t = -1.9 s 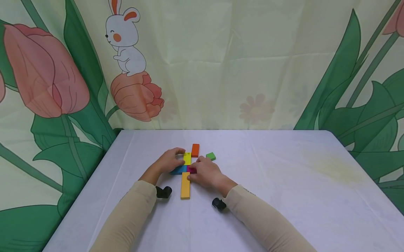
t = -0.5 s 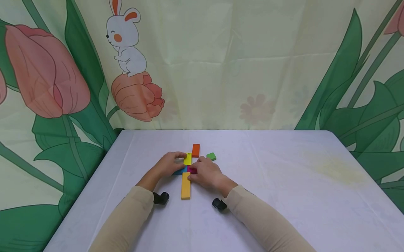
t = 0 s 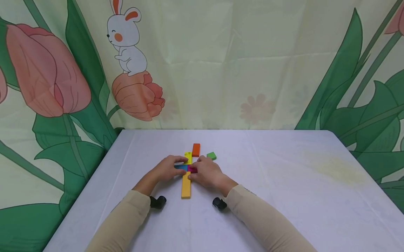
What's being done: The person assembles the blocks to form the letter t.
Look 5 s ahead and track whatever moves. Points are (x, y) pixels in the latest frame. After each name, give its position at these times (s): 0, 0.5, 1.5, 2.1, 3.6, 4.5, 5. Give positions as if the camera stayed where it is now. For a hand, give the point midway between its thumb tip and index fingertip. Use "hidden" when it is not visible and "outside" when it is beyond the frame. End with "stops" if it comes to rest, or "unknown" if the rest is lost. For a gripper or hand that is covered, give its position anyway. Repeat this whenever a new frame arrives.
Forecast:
right hand: (191, 174) (191, 174) (211, 158) (214, 156) stops

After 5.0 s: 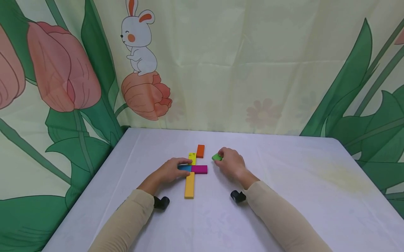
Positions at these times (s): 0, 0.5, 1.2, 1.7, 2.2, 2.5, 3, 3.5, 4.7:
small green square block: (217, 157) (215, 161) (211, 167) (206, 173) (200, 179) (197, 182) (195, 188) (193, 193) (191, 201)
right hand: (219, 158) (217, 163) (212, 170) (208, 175) (201, 182) (198, 186) (196, 192) (195, 197) (193, 206)

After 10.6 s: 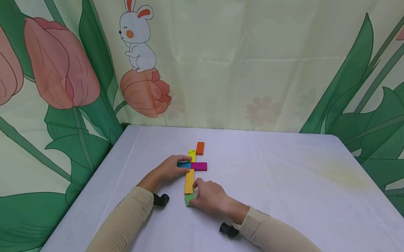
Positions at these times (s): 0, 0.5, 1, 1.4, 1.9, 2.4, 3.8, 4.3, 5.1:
right hand: (193, 198) (193, 198) (192, 199) (192, 201) (192, 201) (193, 201) (204, 181) (207, 158) (205, 149)

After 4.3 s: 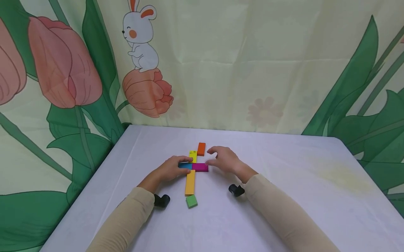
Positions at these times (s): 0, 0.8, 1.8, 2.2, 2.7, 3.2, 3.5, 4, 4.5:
right hand: (208, 159) (206, 150) (205, 149) (203, 149) (207, 149) (208, 148) (208, 148) (209, 148) (208, 152)

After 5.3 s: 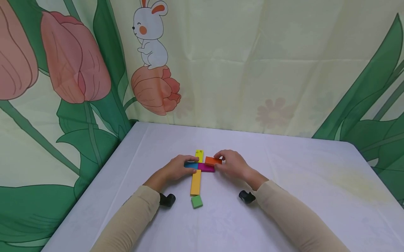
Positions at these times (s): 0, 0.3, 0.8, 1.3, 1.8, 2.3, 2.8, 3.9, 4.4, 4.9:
red-orange rectangular block: (213, 161) (214, 165) (214, 173) (215, 179) (215, 184) (215, 189) (215, 194) (216, 201) (217, 205) (216, 208)
right hand: (216, 162) (217, 167) (216, 176) (218, 181) (218, 186) (218, 191) (217, 196) (217, 202) (217, 206) (215, 210)

